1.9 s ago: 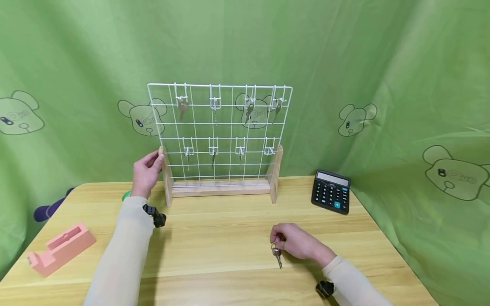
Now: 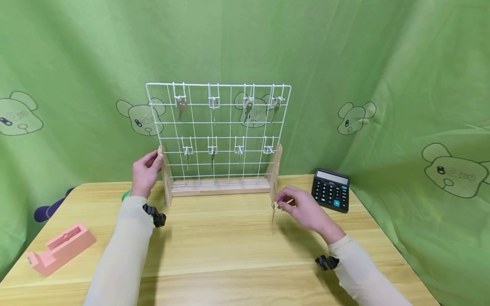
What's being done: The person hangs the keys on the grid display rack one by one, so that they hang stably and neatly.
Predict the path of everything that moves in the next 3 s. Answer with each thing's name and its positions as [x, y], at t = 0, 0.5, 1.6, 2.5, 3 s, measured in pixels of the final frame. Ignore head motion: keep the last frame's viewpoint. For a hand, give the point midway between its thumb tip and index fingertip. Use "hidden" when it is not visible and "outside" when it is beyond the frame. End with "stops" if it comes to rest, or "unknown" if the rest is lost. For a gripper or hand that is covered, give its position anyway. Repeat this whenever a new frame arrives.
silver key on a ring: [273, 212] [273, 193] [274, 165] [273, 161] [273, 161]
right hand: [288, 202] [288, 185] [288, 157] [286, 153] [286, 153]

